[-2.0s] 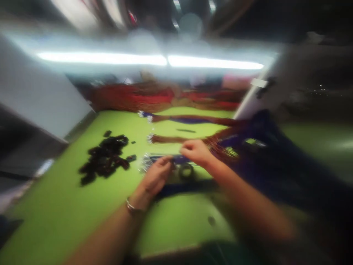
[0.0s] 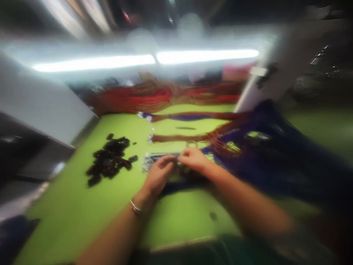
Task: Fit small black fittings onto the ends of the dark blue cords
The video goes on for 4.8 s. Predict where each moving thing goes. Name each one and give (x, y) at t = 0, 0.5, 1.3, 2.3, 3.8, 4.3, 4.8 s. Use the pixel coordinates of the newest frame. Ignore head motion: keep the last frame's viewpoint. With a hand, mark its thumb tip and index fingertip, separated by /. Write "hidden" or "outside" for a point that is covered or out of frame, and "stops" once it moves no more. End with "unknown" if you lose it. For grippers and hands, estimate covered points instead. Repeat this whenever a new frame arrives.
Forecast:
small black fitting: (176, 163) (176, 162) (176, 164) (261, 137) hidden hidden hidden
thin brown cord: (212, 158) (211, 158) (210, 160) (243, 142) hidden hidden hidden
left hand: (175, 163)/(174, 158) (175, 164)/(173, 158) (176, 165)/(176, 159) (164, 155)/(171, 153) (156, 186)/(162, 179) (144, 184)/(150, 176) (132, 164)/(129, 161)
right hand: (181, 159)/(182, 163) (182, 159)/(182, 163) (181, 162)/(181, 165) (254, 140)/(257, 131) (174, 187)/(176, 185) (162, 186)/(166, 190) (167, 178)/(168, 183)

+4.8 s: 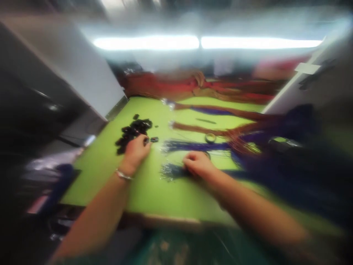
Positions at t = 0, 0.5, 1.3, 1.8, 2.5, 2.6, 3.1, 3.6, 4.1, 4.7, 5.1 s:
small black fitting: (146, 141) (178, 156) (183, 157) (180, 156) (183, 158) (184, 158) (181, 157) (182, 157) (181, 155) (183, 157) (185, 158)
thin dark blue cord: (226, 171) (222, 167) (223, 167) (224, 166) (225, 168) (225, 168) (222, 170) (218, 170) hidden hidden hidden
thin blue cord: hidden hidden hidden hidden hidden hidden (237, 150) (227, 147) (229, 153) (229, 159) (228, 159)
left hand: (154, 143)/(151, 141) (180, 155)/(180, 150) (183, 160)/(182, 153) (181, 157)/(179, 151) (183, 160)/(182, 154) stops
right hand: (185, 162)/(185, 166) (189, 158)/(191, 163) (189, 160)/(193, 165) (189, 158)/(190, 160) (190, 160)/(190, 162) (189, 161)/(190, 163) (206, 140)/(203, 142) (191, 142)/(191, 144) (195, 154)/(191, 155) (193, 159)/(189, 161) (194, 160)/(192, 161)

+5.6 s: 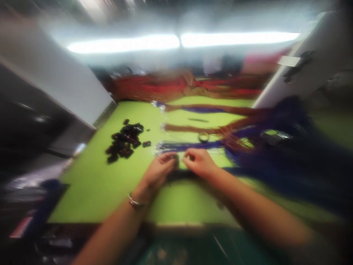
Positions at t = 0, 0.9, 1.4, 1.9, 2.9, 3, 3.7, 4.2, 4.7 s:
small black fitting: (177, 160) (178, 160) (181, 163) (186, 159) (178, 151) (178, 151) (177, 152) (182, 153) (183, 154)
thin brown cord: hidden hidden hidden hidden (225, 126) (224, 125) (213, 137) (224, 149) (223, 150)
left hand: (177, 160)/(177, 155) (178, 162)/(177, 156) (180, 164)/(179, 157) (188, 164)/(188, 156) (179, 152)/(178, 147) (179, 152)/(178, 147) (180, 153)/(180, 147) (181, 155)/(181, 147) (182, 156)/(181, 148)
right hand: (185, 159)/(184, 161) (187, 160)/(185, 162) (186, 161)/(185, 164) (200, 128)/(199, 132) (197, 122)/(196, 125) (197, 122)/(196, 125) (179, 140)/(179, 144) (191, 149)/(189, 153) (191, 151)/(190, 154)

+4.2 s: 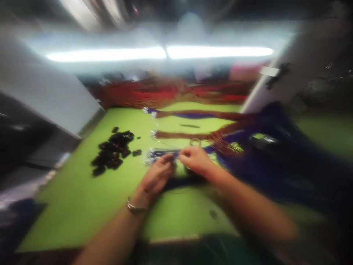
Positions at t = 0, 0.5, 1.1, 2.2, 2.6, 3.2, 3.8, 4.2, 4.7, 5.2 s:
small black fitting: (174, 162) (174, 162) (175, 163) (260, 146) hidden hidden hidden hidden hidden hidden
small black fitting: hidden hidden hidden hidden hidden hidden (116, 160) (121, 158) (161, 164) (158, 166)
thin brown cord: (215, 155) (214, 157) (214, 157) (239, 146) hidden hidden hidden hidden hidden hidden
thin dark blue cord: hidden hidden hidden hidden hidden hidden (202, 178) (206, 176) (208, 169) (205, 171)
left hand: (172, 164)/(172, 156) (173, 165)/(172, 156) (175, 164)/(174, 157) (166, 156)/(170, 152) (150, 153)/(159, 150) (74, 174)/(77, 173) (123, 164)/(124, 161) (125, 160)/(125, 154) (160, 165)/(159, 158) (158, 168)/(159, 159)
right hand: (182, 157)/(180, 161) (183, 158)/(181, 162) (182, 160)/(180, 164) (258, 144)/(256, 145) (263, 143)/(252, 140) (162, 183)/(166, 184) (163, 184)/(165, 186) (165, 172)/(166, 175) (166, 162)/(168, 166) (168, 166)/(167, 169)

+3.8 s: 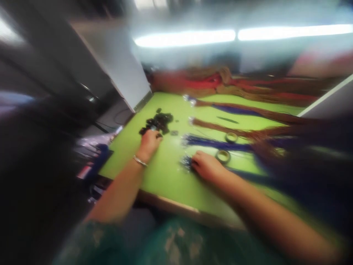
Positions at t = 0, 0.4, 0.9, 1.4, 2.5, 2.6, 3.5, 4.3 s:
small black fitting: (159, 135) (168, 132) (198, 146) (195, 148) (198, 149) (198, 150) (197, 155) (195, 150)
thin dark blue cord: (234, 172) (242, 171) (246, 164) (242, 165) (243, 168) (244, 168) (236, 170) hidden
thin blue cord: hidden hidden hidden hidden hidden hidden (251, 148) (245, 154)
left hand: (163, 139)/(163, 138) (171, 135)/(170, 130) (198, 147)/(197, 141) (196, 149)/(196, 142) (198, 151)/(199, 144) (198, 151)/(199, 144) (198, 155)/(200, 150) (196, 152)/(197, 145)
right hand: (194, 165)/(195, 168) (199, 155)/(200, 158) (203, 147)/(203, 151) (204, 150)/(201, 153) (203, 152)/(202, 155) (203, 152)/(203, 156) (213, 134)/(210, 136) (207, 149)/(204, 152)

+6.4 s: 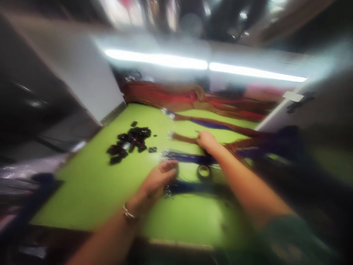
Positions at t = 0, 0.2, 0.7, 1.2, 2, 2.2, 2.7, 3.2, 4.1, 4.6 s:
thin brown cord: (227, 146) (227, 145) (233, 146) (222, 159) (225, 168) (225, 168) (227, 168) (227, 168) (225, 169) (225, 171)
right hand: (198, 141)/(198, 142) (200, 138)/(199, 140) (203, 135)/(202, 136) (183, 159)/(180, 161) (190, 166)/(189, 169) (190, 166)/(190, 170) (190, 165)/(190, 170) (191, 166)/(191, 171) (189, 168)/(189, 174) (187, 170)/(188, 171)

